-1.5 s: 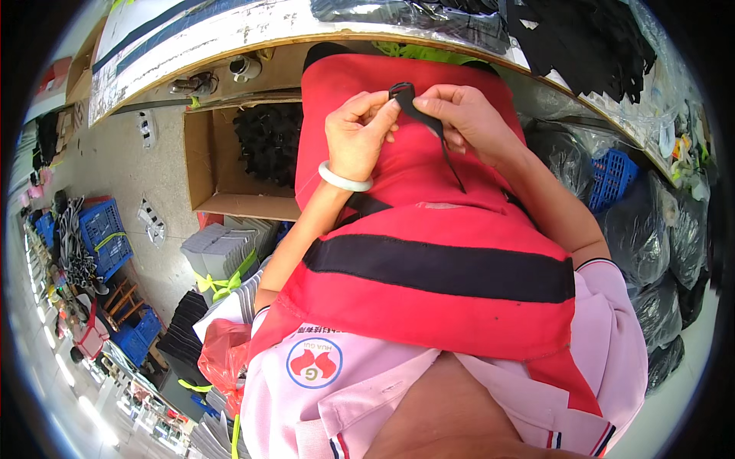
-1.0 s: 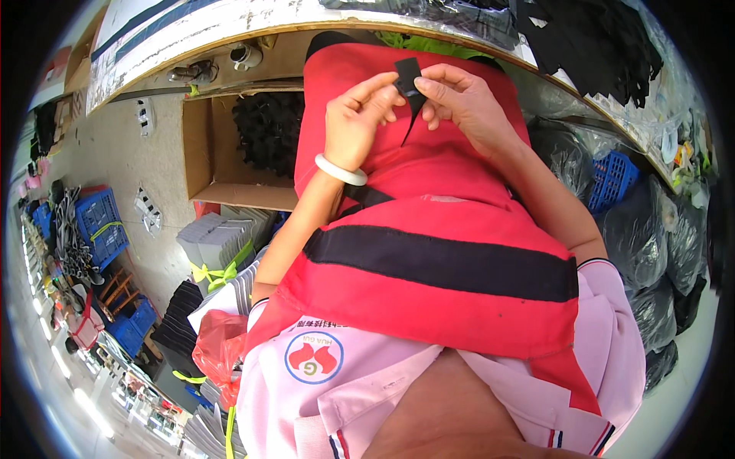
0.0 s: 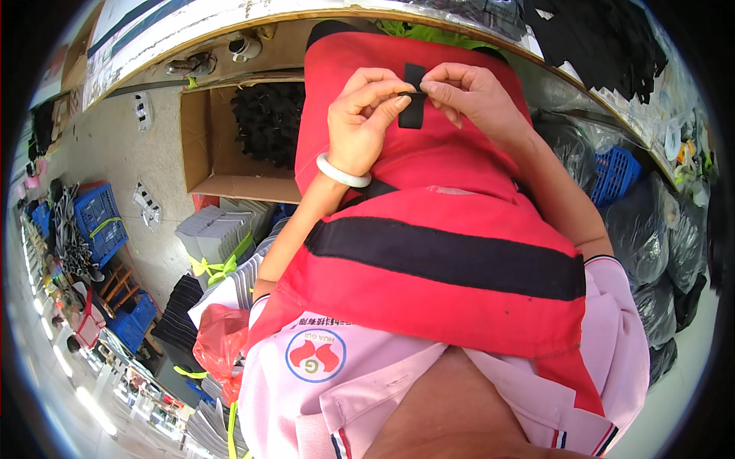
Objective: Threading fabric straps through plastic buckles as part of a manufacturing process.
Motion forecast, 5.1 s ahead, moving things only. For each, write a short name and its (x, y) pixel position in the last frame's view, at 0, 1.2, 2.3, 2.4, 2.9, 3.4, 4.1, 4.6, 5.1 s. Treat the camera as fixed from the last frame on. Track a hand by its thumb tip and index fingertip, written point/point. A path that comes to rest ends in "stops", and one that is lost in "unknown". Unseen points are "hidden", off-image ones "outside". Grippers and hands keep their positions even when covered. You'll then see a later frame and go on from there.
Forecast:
handful of black plastic buckles: hidden outside outside outside (414, 106) (392, 125) (402, 98) (407, 112) (404, 105)
black plastic buckle: hidden hidden hidden hidden hidden hidden (410, 157) (443, 91) (436, 83)
left hand: (404, 103)/(409, 91) (374, 17)/outside outside outside (421, 72)/(432, 88) (400, 79)/(419, 97) (392, 68)/(416, 78) (402, 74)/(423, 97) (394, 68)/(424, 82)
right hand: (428, 86)/(423, 93) (398, 140)/(397, 135) (413, 112)/(409, 109) (421, 94)/(415, 91) (429, 78)/(416, 73) (423, 127)/(421, 119) (416, 161)/(411, 158) (450, 89)/(442, 87) (443, 83)/(435, 82)

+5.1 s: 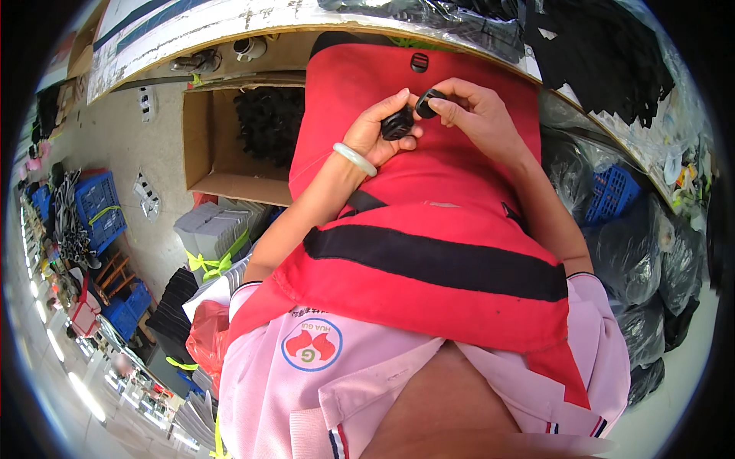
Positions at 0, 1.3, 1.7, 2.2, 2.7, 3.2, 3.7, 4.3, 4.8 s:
handful of black plastic buckles: (396, 124) (413, 122) (417, 123) (417, 125) (404, 127) (397, 109) (391, 110) (395, 126) (390, 117)
black plastic buckle: (430, 103) (443, 102) (450, 98) (438, 99) (421, 81) (416, 78) (419, 86) stops
black fabric strap: hidden (563, 52) (475, 92) (448, 80) (446, 118) (447, 116) (440, 116) (432, 94) (424, 106)
left hand: (390, 85)/(419, 100) (421, 96)/(423, 113) (426, 89)/(439, 107) (434, 107)/(438, 110) (419, 96)/(427, 103) (420, 92)/(421, 83) (411, 94)/(413, 81) (410, 86)/(417, 87) (411, 97)/(414, 85)
right hand: (437, 104)/(429, 102) (551, 34)/(551, 29) (460, 105)/(452, 97) (449, 97)/(442, 95) (451, 106)/(441, 108) (454, 98)/(440, 103) (448, 87)/(428, 80) (441, 101)/(442, 95) (434, 95)/(433, 108)

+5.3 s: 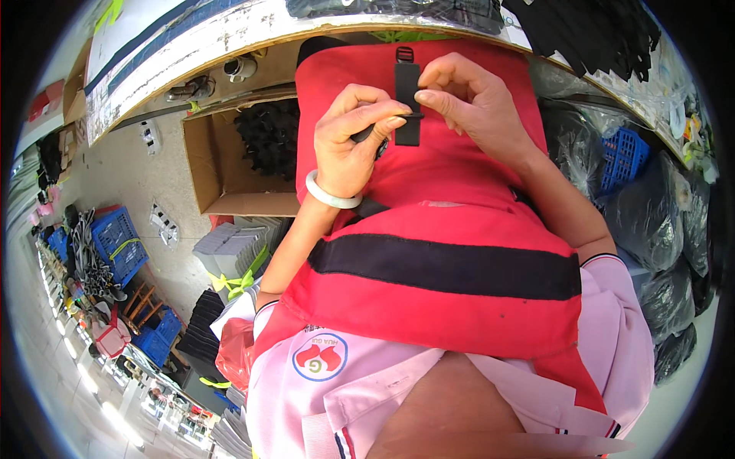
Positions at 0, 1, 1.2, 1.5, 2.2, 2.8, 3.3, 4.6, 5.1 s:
handful of black plastic buckles: (367, 135) (354, 157) (346, 156) (335, 154) (394, 124) (400, 147) (382, 104) (379, 114) (374, 124)
black plastic buckle: (409, 116) (400, 144) (290, 153) hidden hidden hidden hidden hidden hidden
black fabric strap: (407, 106) (402, 117) (282, 134) hidden hidden hidden hidden hidden hidden
black plastic buckle: hidden hidden hidden hidden (404, 81) (430, 137) (413, 75) (401, 74) (404, 86)
black fabric strap: hidden hidden hidden hidden hidden outside (475, 114) (425, 86) (414, 102)
left hand: (401, 120)/(406, 109) (386, 149)/(391, 137) (284, 162)/(278, 146) (356, 155)/(340, 108) (401, 91)/(411, 84) (426, 137)/(429, 140) (413, 92)/(412, 93) (395, 85)/(395, 81) (397, 98)/(391, 85)
right hand: (424, 92)/(428, 94) (405, 94)/(405, 92) (382, 137)/(375, 130) (365, 145)/(356, 137) (420, 93)/(410, 88) outside (452, 72)/(455, 87) (438, 84)/(444, 96) (416, 94)/(424, 109)

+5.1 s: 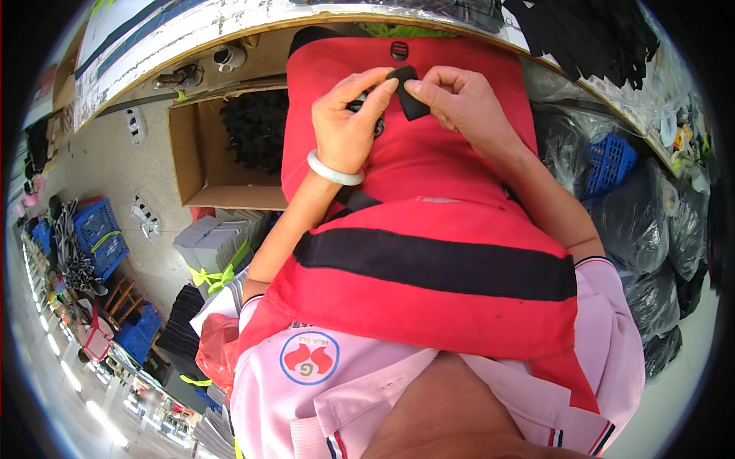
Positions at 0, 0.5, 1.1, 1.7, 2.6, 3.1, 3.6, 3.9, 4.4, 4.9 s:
handful of black plastic buckles: (367, 115) (365, 115) (355, 156) (278, 152) (376, 126) (380, 112) (394, 106) (394, 105) (383, 109) (371, 86)
black plastic buckle: (400, 50) (400, 50) (400, 50) (398, 59) (394, 93) (409, 78) (423, 77) (423, 75) (417, 65) (397, 46)
black plastic buckle: (401, 78) (410, 117) (406, 132) hidden hidden hidden hidden hidden hidden hidden
black fabric strap: (410, 94) (405, 121) (398, 117) hidden hidden hidden hidden hidden hidden hidden
black fabric strap: hidden hidden hidden hidden hidden hidden hidden hidden (561, 3) (450, 94)
left hand: (392, 89)/(388, 76) (394, 122)/(403, 107) (386, 140)/(394, 128) (259, 128)/(276, 125) (381, 97)/(395, 104) (392, 81)/(398, 87) (408, 81)/(416, 86) (407, 78)/(414, 83) (404, 74)/(410, 76) (400, 66)/(397, 54)
right hand: (413, 86)/(419, 102) (420, 102)/(415, 112) (401, 93)/(408, 85) (396, 56)/(402, 45) (497, 34)/(492, 24) outside (516, 13)/(521, 4) (514, 9)/outside outside (433, 59)/(431, 74)

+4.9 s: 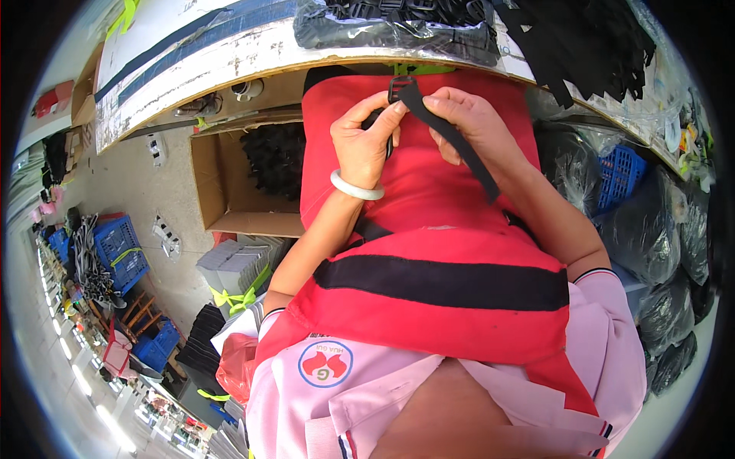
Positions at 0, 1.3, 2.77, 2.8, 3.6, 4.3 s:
handful of black plastic buckles: (379, 129) (379, 142) (354, 181) (367, 179) (377, 180) (406, 168)
black plastic buckle: (401, 88) (407, 107) hidden hidden hidden hidden
black fabric strap: (450, 135) (417, 126) hidden hidden hidden hidden
black plastic buckle: hidden hidden hidden hidden (412, 159) (433, 142)
left hand: (404, 108)/(401, 96) (399, 110)/(399, 100) (361, 185)/(342, 128) (381, 183)/(367, 125) (396, 151)/(411, 135) (424, 139)/(427, 153)
right hand: (433, 103)/(432, 117) (417, 120)/(431, 137) (373, 169)/(372, 171) (376, 165)/(377, 170) (423, 161)/(427, 164) (470, 115)/(471, 117)

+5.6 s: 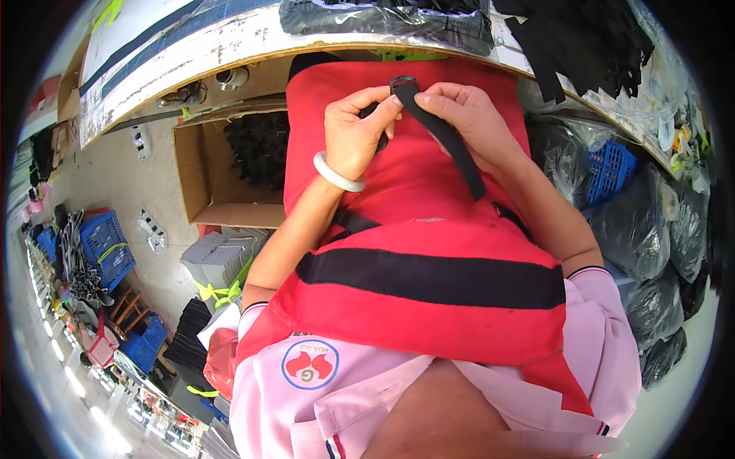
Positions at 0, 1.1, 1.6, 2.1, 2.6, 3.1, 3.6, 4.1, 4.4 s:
handful of black plastic buckles: (376, 126) (367, 137) (368, 138) (365, 141) (355, 168) (358, 172) (358, 164) (357, 158) (354, 156)
black plastic buckle: (403, 87) (390, 89) (391, 95) (391, 97) (394, 132) (400, 141) (301, 180) hidden hidden
black fabric strap: (450, 138) (395, 98) (402, 112) (400, 117) (393, 137) (397, 148) (305, 156) hidden hidden
left hand: (400, 102)/(404, 94) (378, 99)/(385, 91) (385, 99)/(384, 92) (381, 103)/(380, 93) (377, 139)/(384, 130) (386, 147)/(390, 138) (284, 184)/(288, 170) (345, 124)/(376, 137) (337, 111)/(379, 127)
right hand: (423, 98)/(420, 113) (420, 99)/(420, 89) (411, 116)/(421, 126) (405, 118)/(417, 131) (401, 119)/(400, 118) (407, 127)/(404, 125) (348, 152)/(343, 142) (364, 158)/(353, 142) (376, 130)/(372, 124)

